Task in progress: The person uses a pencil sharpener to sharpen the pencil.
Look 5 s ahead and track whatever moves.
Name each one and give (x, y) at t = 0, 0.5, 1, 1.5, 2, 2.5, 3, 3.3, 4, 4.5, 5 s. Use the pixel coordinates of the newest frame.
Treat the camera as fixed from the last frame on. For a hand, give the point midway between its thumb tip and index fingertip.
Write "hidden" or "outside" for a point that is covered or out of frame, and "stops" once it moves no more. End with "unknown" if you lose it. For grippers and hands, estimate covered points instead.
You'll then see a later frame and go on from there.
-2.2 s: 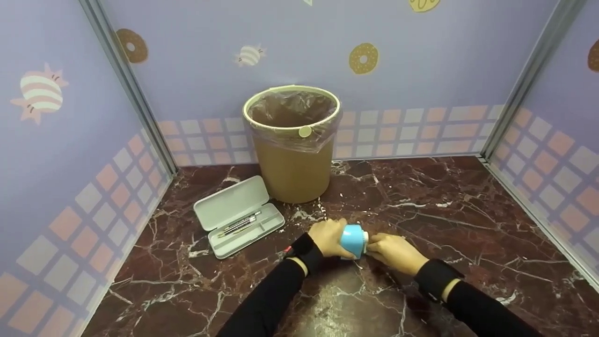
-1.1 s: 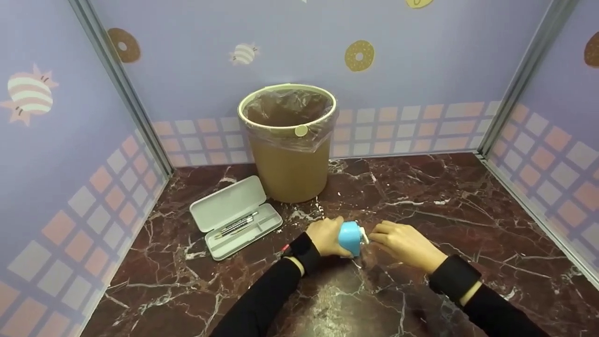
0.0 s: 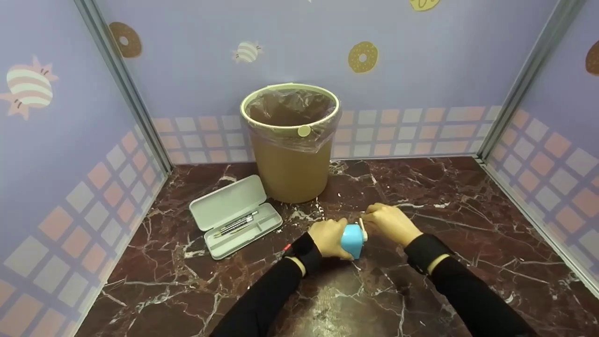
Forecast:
right hand: (360, 219) (361, 231) (364, 252) (369, 251) (370, 227) (364, 218) (365, 236) (364, 248) (372, 253) (368, 219) (363, 221)

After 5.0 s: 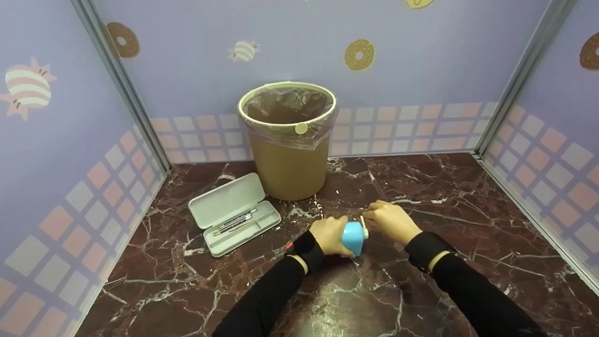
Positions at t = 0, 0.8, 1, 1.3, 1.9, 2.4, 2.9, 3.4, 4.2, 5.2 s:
left hand: (345, 238) (345, 237) (345, 238) (345, 237) (349, 233) (355, 230) (356, 231) (344, 222) (328, 226) (324, 226)
right hand: (361, 217) (364, 241) (364, 244) (364, 244) (362, 225) (360, 222) (359, 224) (361, 226) stops

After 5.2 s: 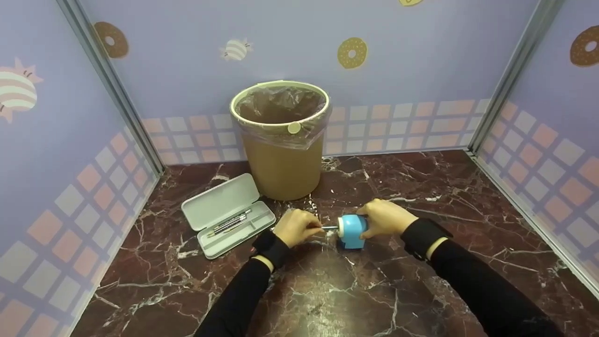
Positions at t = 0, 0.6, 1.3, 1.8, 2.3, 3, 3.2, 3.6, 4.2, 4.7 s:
green pencil: (321, 227) (319, 227) (318, 228) (316, 228) (314, 224) (312, 218) (317, 213) (326, 195) (336, 192) (332, 198)
right hand: (357, 227) (358, 228) (355, 226) (357, 227) (361, 227) (352, 222) (351, 220) (338, 200) (329, 196) (326, 199)

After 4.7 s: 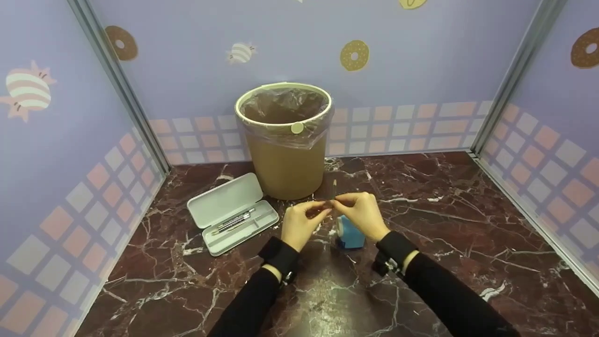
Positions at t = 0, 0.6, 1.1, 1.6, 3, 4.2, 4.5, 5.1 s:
green pencil: (334, 198) (325, 210) (322, 212) (302, 222) (237, 213) (232, 218) (232, 222) (235, 224)
left hand: (324, 203) (319, 207) (315, 211) (292, 221) (213, 241) (213, 243) (213, 243) (230, 233)
right hand: (329, 198) (332, 204) (325, 207) (309, 215) (259, 208) (256, 210) (255, 208) (280, 207)

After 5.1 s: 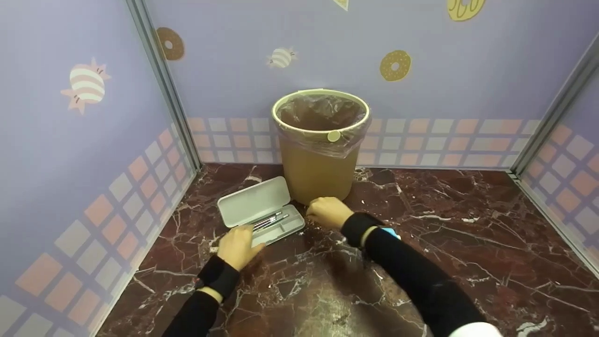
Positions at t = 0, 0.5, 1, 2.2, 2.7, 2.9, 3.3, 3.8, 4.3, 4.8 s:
blue hand-crank pencil sharpener: (388, 236) (388, 236) (383, 244) (377, 244) (373, 246) (371, 249) (370, 248) (371, 246) (374, 247) (361, 251)
left hand: (257, 235) (324, 240) (347, 245) (367, 244) (360, 242) (358, 244) (355, 238) (363, 249) (364, 247) (354, 248)
right hand: (308, 214) (345, 226) (371, 236) (370, 239) (368, 236) (368, 239) (366, 240) (367, 242) (370, 242) (367, 253)

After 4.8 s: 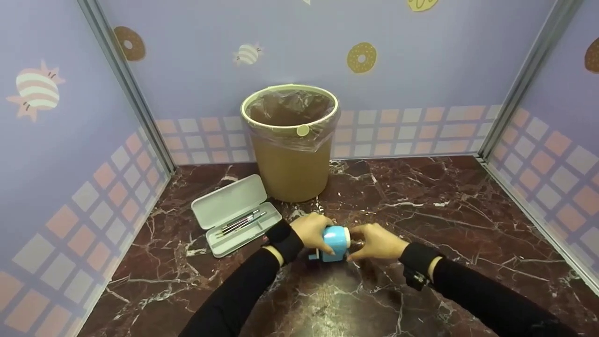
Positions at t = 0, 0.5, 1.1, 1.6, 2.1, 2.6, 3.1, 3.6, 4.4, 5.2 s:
clear plastic shavings drawer: hidden hidden hidden (351, 251) (356, 251) (369, 248) (371, 218) (361, 134) (316, 103) hidden
right hand: (343, 244) (335, 245) (337, 246) (338, 246) (347, 244) (372, 243) (373, 213) (359, 136) (317, 98) (295, 98)

